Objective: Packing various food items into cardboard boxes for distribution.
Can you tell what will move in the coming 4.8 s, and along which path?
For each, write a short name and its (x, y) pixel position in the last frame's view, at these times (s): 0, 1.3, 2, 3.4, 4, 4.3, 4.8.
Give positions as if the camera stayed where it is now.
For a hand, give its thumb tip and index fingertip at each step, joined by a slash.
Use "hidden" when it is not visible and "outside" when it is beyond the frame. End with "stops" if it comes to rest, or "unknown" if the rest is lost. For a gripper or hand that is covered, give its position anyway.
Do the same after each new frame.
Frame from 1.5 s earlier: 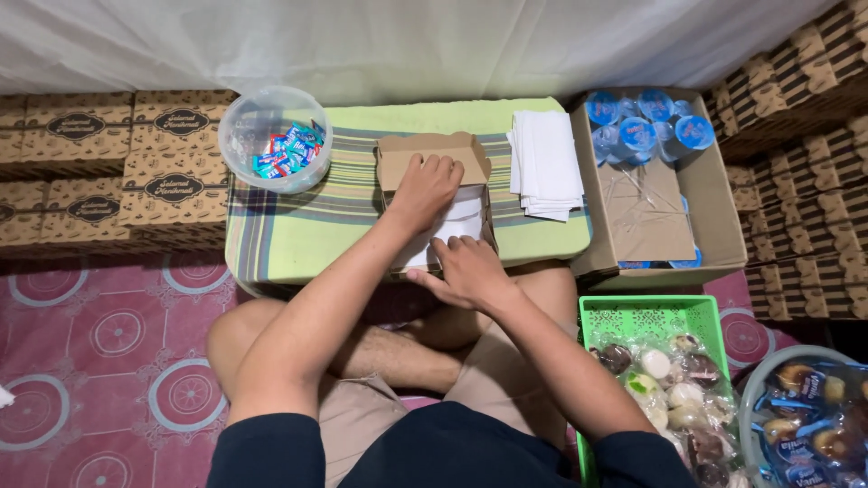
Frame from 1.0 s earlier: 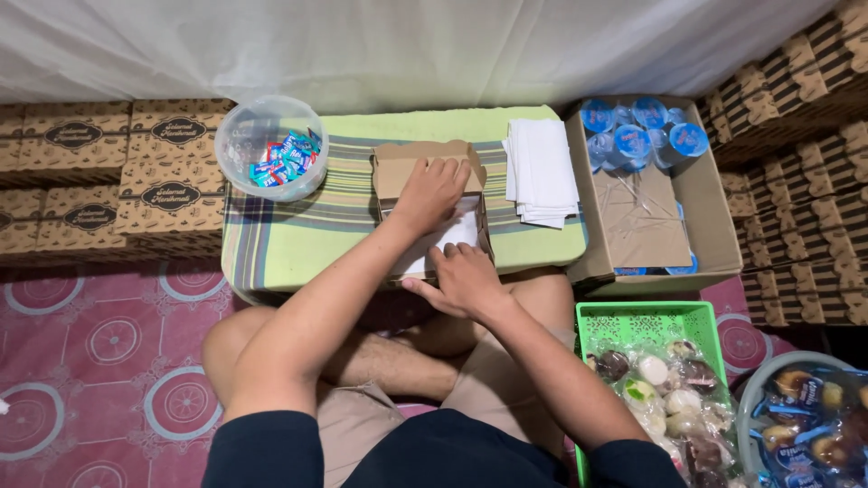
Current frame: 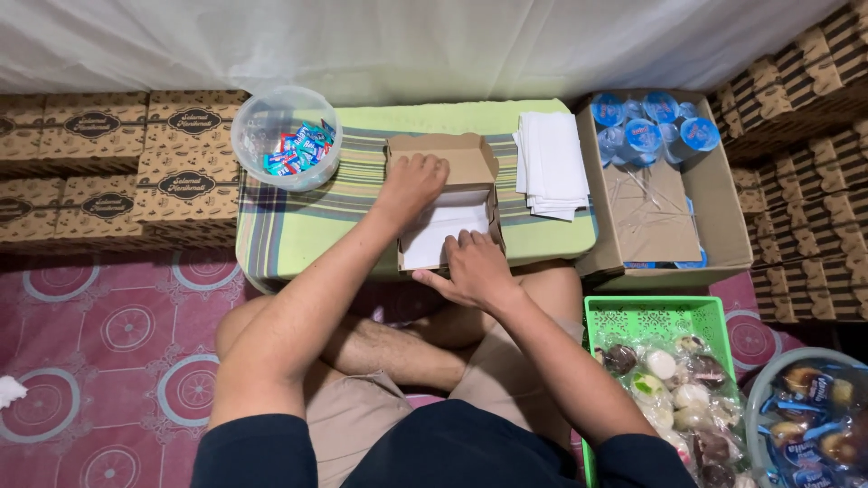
sealed water cup with blue lid: (693, 137) (693, 137) (693, 137) (592, 215) (410, 243) (416, 242) (413, 234)
left hand: (429, 188)/(438, 164) (424, 190)/(418, 142) (375, 226)/(357, 208) (384, 227)/(369, 217) (415, 281)/(379, 223) (418, 284)/(381, 225) (416, 271)/(382, 228)
right hand: (415, 271)/(455, 250) (454, 259)/(459, 233) (689, 168)/(701, 152) (617, 214)/(615, 189) (416, 234)/(422, 216) (424, 243)/(438, 199) (667, 197)/(675, 188)

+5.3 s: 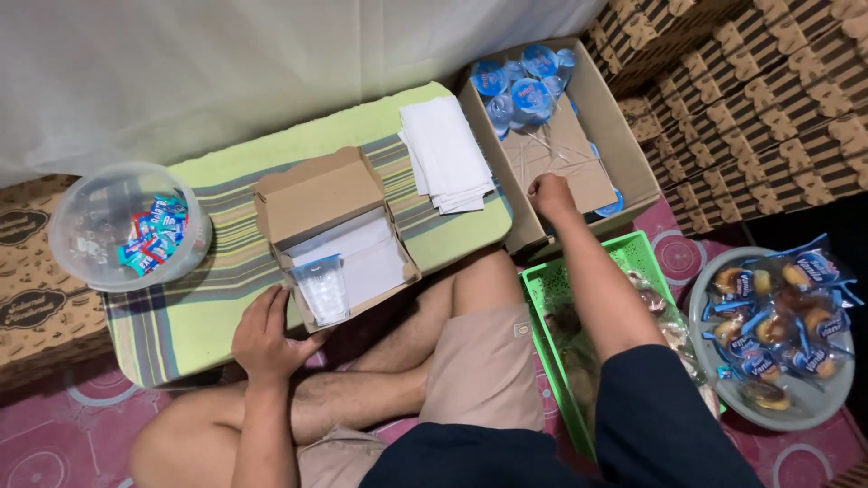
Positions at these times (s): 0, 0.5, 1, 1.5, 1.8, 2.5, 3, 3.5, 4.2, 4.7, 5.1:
clear plastic straw: hidden (554, 150) (351, 270) (326, 260) (341, 261) stops
Susu Vanila bun packet: hidden hidden hidden hidden hidden (770, 361) (761, 340) (766, 360) (538, 352) (366, 397) (362, 409)
left hand: (335, 326)/(287, 290) (336, 324)/(288, 289) (332, 328)/(279, 295) (337, 325)/(284, 292) (332, 337)/(284, 296) (287, 340)/(278, 307) (291, 317)/(289, 292) (285, 323)/(279, 295) (448, 410)/(434, 353) (339, 393)/(327, 384) (317, 423)/(326, 415)
right hand: (525, 196)/(530, 192) (562, 174)/(558, 169) (387, 225)/(387, 227) (366, 237)/(357, 228) (449, 233)/(438, 224) (713, 351)/(724, 344) (737, 344)/(774, 337) (741, 347)/(756, 344) (553, 382)/(543, 330) (407, 381)/(404, 351) (416, 365)/(421, 355)

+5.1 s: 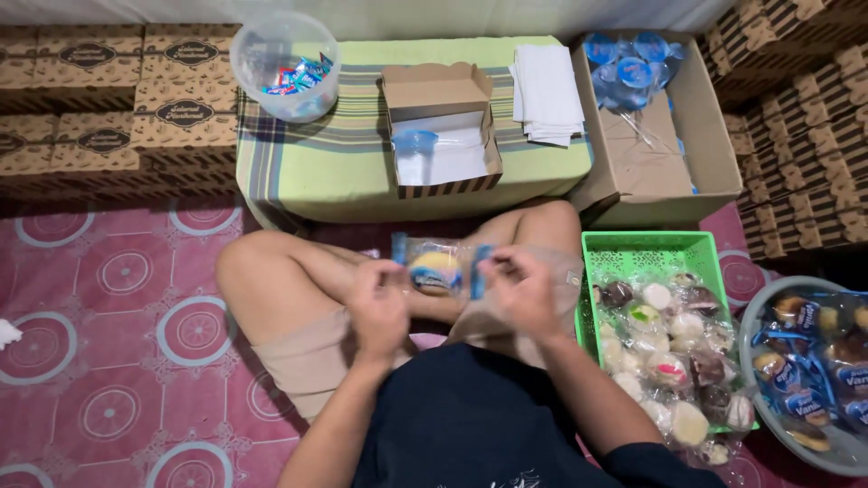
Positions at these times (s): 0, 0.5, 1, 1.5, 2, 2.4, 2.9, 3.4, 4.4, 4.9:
Susu Vanila bun packet: (438, 268) (447, 271) (433, 273) (423, 258) (427, 259) (447, 262) (463, 252) (470, 162) (462, 167) (457, 168)
left hand: (394, 273)/(404, 268) (404, 271)/(404, 253) (388, 265)/(383, 266) (376, 255)/(384, 256) (382, 249)/(381, 250) (404, 250)/(407, 246) (421, 269)/(419, 266) (430, 176)/(425, 189) (432, 154)/(436, 144) (447, 188)/(444, 148)
right hand: (484, 262)/(490, 257) (492, 254)/(488, 248) (491, 260)/(491, 260) (473, 278)/(487, 216) (488, 275)/(503, 218) (496, 252)/(491, 249) (506, 243)/(505, 245) (515, 154)/(518, 160) (491, 167)/(502, 151) (483, 173)/(478, 138)

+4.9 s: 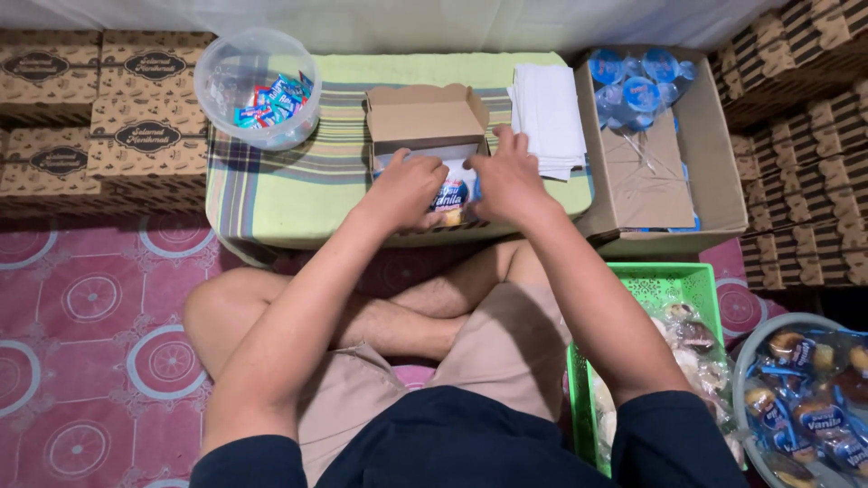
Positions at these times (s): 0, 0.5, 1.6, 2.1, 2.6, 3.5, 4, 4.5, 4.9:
wrapped green and white cupcake: hidden hidden hidden (638, 360) (628, 336) (456, 351) (445, 369) (438, 361) (431, 368)
left hand: (438, 220)/(436, 176) (439, 220)/(419, 186) (425, 336)/(400, 300) (426, 337)/(405, 299) (461, 351)/(457, 313) (431, 334)/(432, 326) (430, 344)/(429, 340) (423, 335)/(426, 334) (445, 340)/(444, 333)
right hand: (477, 207)/(472, 168) (470, 213)/(463, 168) (635, 316)/(655, 302) (621, 383)/(651, 357) (635, 359)/(648, 334) (494, 333)/(492, 330) (489, 337)/(489, 333) (479, 339)/(482, 330) (449, 348)/(448, 335)

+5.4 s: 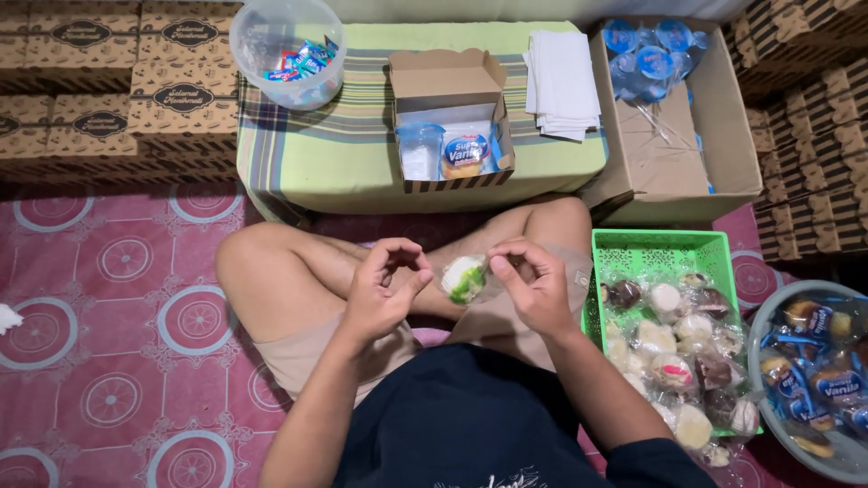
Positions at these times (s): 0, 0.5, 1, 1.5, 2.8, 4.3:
wrapped green and white cupcake: (464, 278) (453, 267) (432, 283) (434, 287) (463, 292) (433, 279)
left hand: (432, 273)/(422, 249) (417, 269)/(414, 258) (432, 270)/(436, 248) (422, 280)/(440, 266) (418, 303)/(423, 278) (431, 261)/(431, 256)
right hand: (492, 262)/(487, 258) (502, 259)/(504, 258) (438, 280)/(433, 263) (442, 278)/(441, 275) (495, 282)/(492, 277) (439, 268)/(436, 263)

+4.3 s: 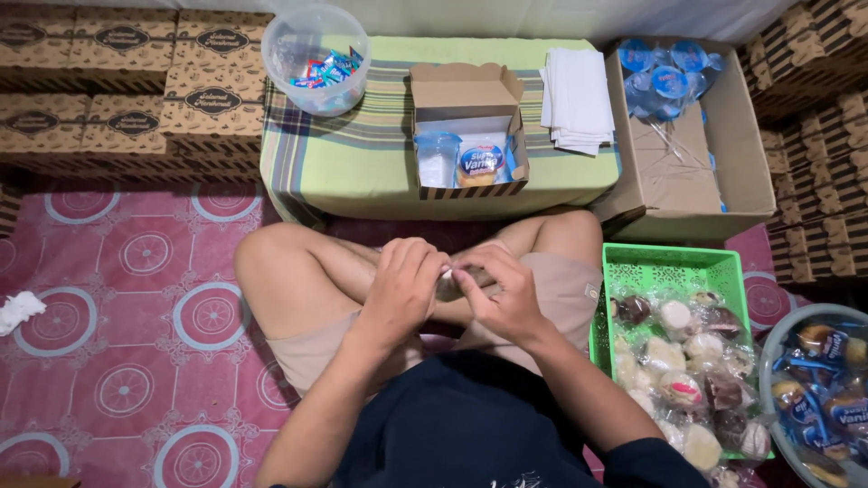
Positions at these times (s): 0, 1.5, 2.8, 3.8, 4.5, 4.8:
wrapped green and white cupcake: (449, 281) (441, 282) (498, 140) (494, 132) (496, 140) (496, 140)
left hand: (448, 263)/(448, 258) (427, 263)/(416, 244) (477, 103)/(459, 88) (479, 128)/(480, 109) (321, 106)/(317, 89) (361, 51)/(364, 43)
right hand: (454, 271)/(453, 265) (479, 264)/(478, 243) (526, 127)/(532, 111) (512, 127)/(516, 107) (560, 154)/(563, 148) (561, 157)/(563, 150)

